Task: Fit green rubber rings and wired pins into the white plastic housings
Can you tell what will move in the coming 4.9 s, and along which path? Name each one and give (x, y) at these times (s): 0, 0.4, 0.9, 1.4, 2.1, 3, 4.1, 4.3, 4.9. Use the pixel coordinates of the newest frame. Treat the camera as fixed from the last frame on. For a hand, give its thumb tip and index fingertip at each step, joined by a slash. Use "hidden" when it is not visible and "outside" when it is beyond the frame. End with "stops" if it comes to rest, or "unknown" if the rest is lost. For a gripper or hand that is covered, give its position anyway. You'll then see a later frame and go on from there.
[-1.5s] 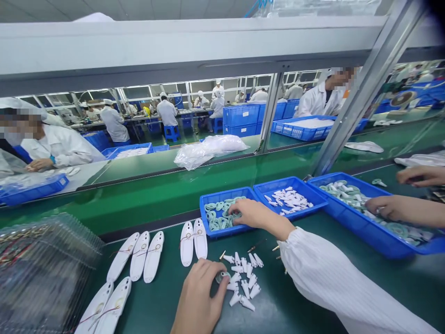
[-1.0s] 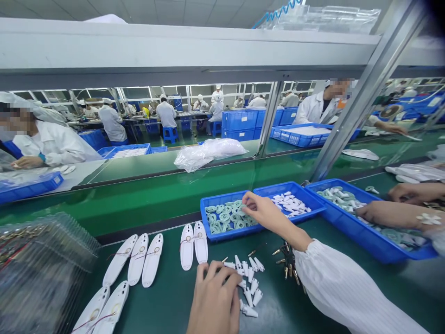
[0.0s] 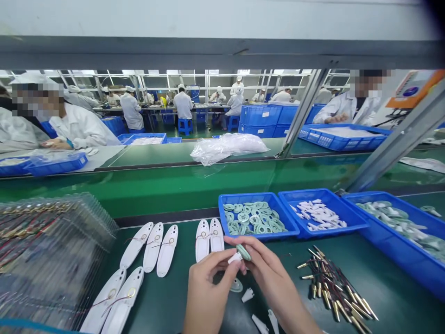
green rubber ring: (243, 252) (238, 252) (254, 260) hidden hidden hidden (270, 264) (261, 271) (267, 260)
white plastic cone tip: (235, 258) (232, 256) (239, 259) (241, 259) (240, 262) (246, 261) (233, 259) (236, 262) (237, 260)
left hand: (238, 258)/(241, 254) (231, 259)/(238, 255) (236, 262)/(245, 255) (235, 263)/(244, 258) (234, 263)/(241, 259) (229, 266)/(241, 267) (229, 249)/(236, 258) (230, 251)/(241, 261) (236, 265)/(239, 265)
right hand: (243, 241)/(231, 243) (250, 245)/(229, 233) (241, 250)/(232, 253) (241, 258)/(227, 248) (243, 265)/(228, 251) (250, 265)/(234, 254) (245, 254)/(242, 254) (236, 261)/(228, 255) (260, 236)/(248, 234)

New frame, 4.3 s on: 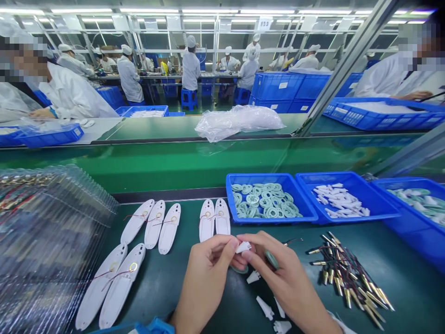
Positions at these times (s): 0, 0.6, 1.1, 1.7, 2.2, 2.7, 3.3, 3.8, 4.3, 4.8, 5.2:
green rubber ring: (272, 260) (281, 249) (266, 257) (261, 259) (254, 250) (292, 245) (297, 242) (293, 248) (237, 246) (226, 255) (252, 246)
white plastic cone tip: (243, 248) (245, 247) (261, 259) (256, 255) (251, 253) (292, 246) (299, 240) (303, 247) (247, 241) (255, 241) (261, 241)
wired metal pin: hidden hidden hidden hidden hidden (249, 249) (250, 248) (258, 249) (228, 248) (222, 251) (252, 242)
left hand: (238, 237)/(249, 247) (243, 252)/(247, 252) (255, 264)/(266, 264) (251, 267)/(262, 270) (248, 257)/(252, 270) (238, 258)/(246, 269) (240, 258)/(248, 256) (250, 252)/(260, 243) (222, 247)/(228, 248) (215, 256)/(221, 224) (219, 247)/(226, 238)
right hand: (244, 247)/(234, 239) (274, 223)/(260, 219) (268, 227)/(244, 218) (269, 231)/(239, 217) (258, 248)/(240, 232) (286, 246)/(282, 237) (298, 239)/(293, 235) (301, 246)/(293, 240) (245, 240)/(242, 238) (225, 266)/(220, 239) (251, 255)/(249, 240)

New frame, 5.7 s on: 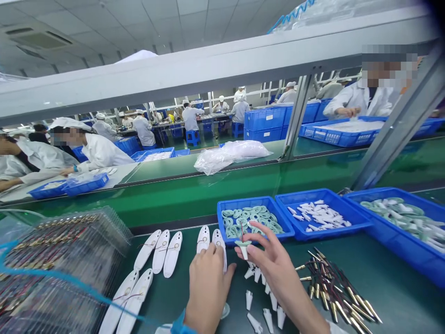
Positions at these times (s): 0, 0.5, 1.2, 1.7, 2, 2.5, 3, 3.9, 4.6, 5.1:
green rubber ring: (243, 243) (250, 240) (243, 247) (227, 265) (227, 267) (230, 260) (240, 267) (251, 274) hidden hidden
wired metal pin: (242, 237) (249, 233) (243, 238) (226, 258) (225, 260) (228, 254) hidden hidden hidden hidden
white oval plastic housing: (219, 249) (211, 258) (203, 248) (206, 245) (206, 245) (209, 247) (219, 253) (218, 257) (219, 256) (221, 256)
left hand: (224, 263)/(224, 259) (210, 263)/(206, 234) (181, 251)/(184, 241) (186, 254)/(188, 247) (186, 253)/(189, 247) (189, 256)/(192, 249) (198, 259)/(201, 252) (196, 264)/(199, 254) (197, 265)/(200, 253) (202, 264)/(203, 255)
right hand: (249, 242)/(249, 224) (254, 241)/(254, 223) (240, 250)/(242, 233) (223, 268)/(221, 259) (223, 271)/(219, 261) (230, 258)/(224, 251) (233, 248)/(232, 264) (239, 251)/(238, 275) (239, 246)/(234, 261) (237, 247)/(231, 259)

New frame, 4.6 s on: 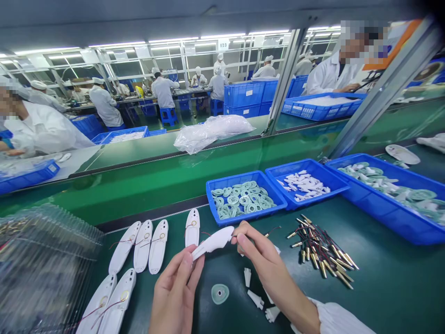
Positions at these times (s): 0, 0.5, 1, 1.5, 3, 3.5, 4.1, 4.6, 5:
white oval plastic housing: (213, 242) (215, 242) (222, 262) (222, 291) (181, 263) (194, 268) (193, 279) (193, 277) (198, 278)
left hand: (189, 257)/(191, 244) (194, 255)/(195, 246) (213, 274)/(206, 261) (235, 290)/(226, 250) (205, 247)/(208, 236) (211, 253)/(214, 241) (203, 247)/(209, 244) (199, 246)/(208, 245) (204, 245)/(216, 249)
right hand: (238, 231)/(232, 247) (235, 231)/(229, 244) (235, 256)/(235, 210) (244, 248)/(229, 216) (208, 251)/(201, 240) (211, 246)/(204, 243) (209, 245)/(206, 239) (208, 249)/(210, 274) (207, 252)/(215, 287)

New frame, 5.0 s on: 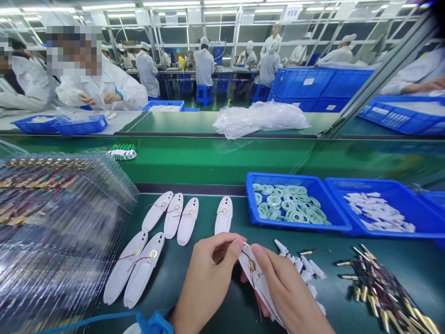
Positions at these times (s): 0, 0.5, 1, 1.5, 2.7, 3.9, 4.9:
white oval plastic housing: (259, 280) (291, 189) (234, 150) (349, 147) stops
green rubber ring with white tip: (284, 286) (284, 286) (284, 286) (284, 286) (275, 236) (415, 215) (271, 239)
white oval plastic housing: (223, 218) (223, 218) (223, 218) (223, 218) (239, 241) (246, 264) hidden
wired metal pin: (307, 252) (307, 252) (307, 252) (307, 252) hidden hidden (258, 234)
left hand: (246, 237)/(255, 245) (231, 165)/(229, 164) (218, 141)/(213, 139) (226, 184)/(221, 177) (245, 254)/(238, 211) unknown
right hand: (246, 245)/(245, 281) (302, 211)/(283, 205) (313, 209)/(299, 210) (332, 218)/(316, 219) (281, 230)/(269, 229) outside/(424, 200) (277, 249)/(273, 228)

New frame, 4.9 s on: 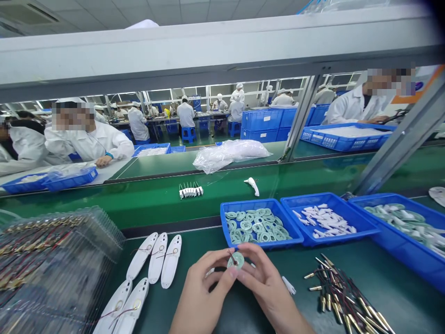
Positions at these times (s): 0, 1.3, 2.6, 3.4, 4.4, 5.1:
green rubber ring with white tip: (236, 262) (258, 278) (268, 305) (239, 276) (234, 284) hidden
white oval plastic housing: hidden (219, 285) (228, 298) (222, 293) (227, 302) (221, 285)
left hand: (235, 268)/(238, 255) (224, 280)/(223, 254) (231, 304)/(234, 276) (226, 285)/(229, 262) (230, 301)/(231, 273) (233, 289)/(229, 259)
right hand: (237, 269)/(237, 252) (245, 267)/(245, 284) (255, 303)/(259, 309) (240, 275)/(239, 272) (236, 285)/(228, 282) (231, 271)/(228, 254)

